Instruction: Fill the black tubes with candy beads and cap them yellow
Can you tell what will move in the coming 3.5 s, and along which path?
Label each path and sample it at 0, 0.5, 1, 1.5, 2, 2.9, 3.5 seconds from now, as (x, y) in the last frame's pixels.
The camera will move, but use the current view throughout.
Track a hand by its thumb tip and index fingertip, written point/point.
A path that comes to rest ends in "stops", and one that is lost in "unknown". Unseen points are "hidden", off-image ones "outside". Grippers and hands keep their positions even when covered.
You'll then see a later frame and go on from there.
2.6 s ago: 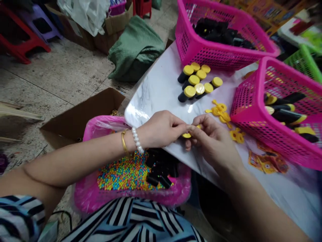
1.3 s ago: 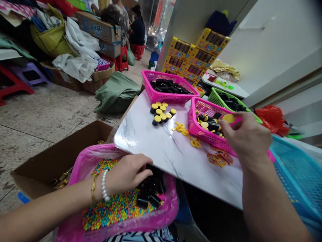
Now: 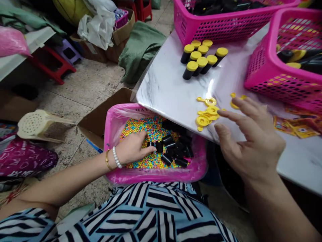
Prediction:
black tube: (151, 146) (163, 146) (159, 147) (160, 140) (185, 111) (181, 108) (180, 105)
yellow cap: (202, 121) (202, 121) (202, 121) (202, 121) (196, 114) (188, 103) (187, 101)
left hand: (154, 148)/(147, 140) (149, 154)/(154, 157) (152, 148)/(166, 150) (162, 148)/(168, 136) (188, 121)/(192, 103) (189, 113)/(185, 106) (189, 105)/(184, 111)
right hand: (218, 122)/(216, 110) (214, 135)/(213, 125) (213, 131)/(207, 125) (203, 131)/(202, 125) (211, 108)/(207, 101) (188, 100)/(184, 98) (188, 98)/(185, 98)

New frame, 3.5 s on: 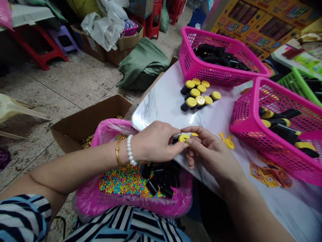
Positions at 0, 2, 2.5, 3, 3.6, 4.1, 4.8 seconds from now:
black tube: (176, 139) hidden hidden hidden (311, 133) hidden hidden
yellow cap: (184, 138) hidden hidden (175, 136) (320, 124) hidden hidden
black tube: hidden hidden hidden hidden hidden (146, 168) (143, 175)
yellow cap: hidden hidden hidden hidden hidden (209, 157) (199, 168)

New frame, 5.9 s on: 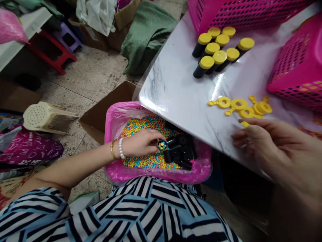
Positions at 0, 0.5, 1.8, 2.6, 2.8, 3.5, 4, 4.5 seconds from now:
black tube: (162, 145) (155, 144) (184, 123) (161, 145) (171, 143) (160, 153) (190, 112) (186, 110)
yellow cap: (245, 124) (240, 131) (225, 125) (221, 130) (219, 128) (219, 130) (206, 110) (194, 109)
left hand: (155, 146)/(164, 143) (152, 145)/(154, 143) (180, 124)/(187, 120) (158, 147)/(167, 143) (166, 143)/(175, 140) (157, 154)/(164, 152) (187, 116)/(192, 108) (186, 117)/(194, 112)
right hand: (245, 127)/(241, 119) (241, 125)/(234, 127) (226, 122)/(228, 115) (219, 127)/(223, 121) (218, 125)/(222, 120) (217, 126)/(222, 120) (207, 106)/(206, 103) (193, 104)/(195, 105)

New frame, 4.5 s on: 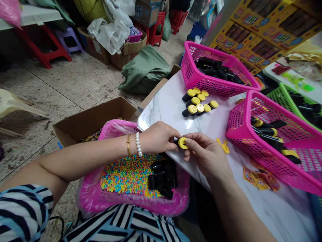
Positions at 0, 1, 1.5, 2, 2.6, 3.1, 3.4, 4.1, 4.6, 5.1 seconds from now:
black tube: (177, 141) (178, 144) (178, 146) (177, 149) (176, 148) hidden hidden hidden hidden hidden
yellow cap: (183, 143) (184, 144) (184, 143) (185, 148) (179, 152) hidden hidden hidden hidden hidden
black tube: hidden hidden hidden hidden hidden hidden (158, 169) (149, 173) (142, 177) (181, 158)
yellow cap: hidden hidden hidden hidden hidden hidden hidden (215, 145) (217, 145) (209, 153)
left hand: (176, 148)/(182, 144) (179, 149)/(184, 151) (185, 146)/(188, 153) (187, 154)/(187, 148) (178, 153)/(182, 143) (157, 176)/(155, 171) (157, 182)/(157, 168) (144, 174)/(141, 175) (140, 179)/(148, 179) (178, 164)/(186, 155)
right hand: (183, 139)/(184, 139) (183, 142)/(188, 143) (186, 140)/(190, 145) (198, 148)/(192, 144) (176, 153)/(178, 146) unknown

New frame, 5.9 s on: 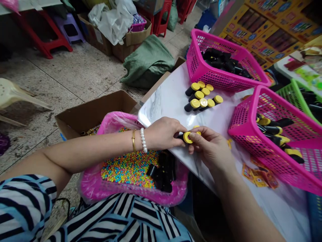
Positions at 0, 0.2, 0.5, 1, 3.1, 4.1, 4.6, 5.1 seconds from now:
black tube: hidden hidden hidden hidden (160, 170) (180, 141) (176, 142) (181, 149)
yellow cap: hidden hidden hidden hidden (215, 150) (195, 144) (184, 143) (185, 147)
left hand: (184, 142)/(187, 140) (193, 138)/(185, 144) (190, 140)/(187, 135) (190, 144)/(186, 136) (159, 178)/(167, 172) (179, 148)/(182, 140) (180, 149)/(180, 142) (192, 140)/(187, 146)
right hand: (189, 134)/(191, 134) (188, 134)/(191, 134) (189, 133)/(192, 133) (188, 130)/(190, 134) (225, 154)/(226, 150) (194, 143)/(191, 134) (184, 140)/(185, 139) (187, 138)/(186, 140)

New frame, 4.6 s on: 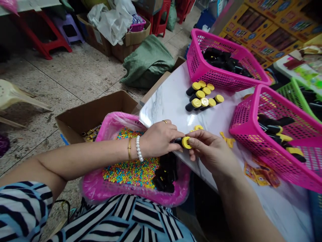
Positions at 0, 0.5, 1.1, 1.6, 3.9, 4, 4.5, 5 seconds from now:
black tube: (178, 141) (182, 147) (180, 140) (183, 149) (280, 134) stops
yellow cap: (187, 143) (187, 146) (187, 143) (186, 146) (282, 127) stops
black tube: hidden hidden hidden hidden (157, 169) (165, 172) (185, 139) (186, 140)
yellow cap: (198, 128) (198, 128) (198, 128) (198, 128) (198, 128) (198, 128) (198, 130) (199, 142)
left hand: (183, 148)/(182, 141) (195, 139)/(190, 145) (180, 150)/(184, 141) (190, 138)/(188, 154) (155, 174)/(162, 168) (163, 175)/(174, 172) (182, 147)/(191, 134) (187, 148)/(189, 138)
right hand: (188, 139)/(188, 138) (190, 137)/(189, 139) (188, 140)/(192, 140) (188, 137)/(193, 138) (232, 148)/(235, 144) (221, 144)/(223, 142) (199, 131)/(196, 125) (197, 143)/(201, 137)

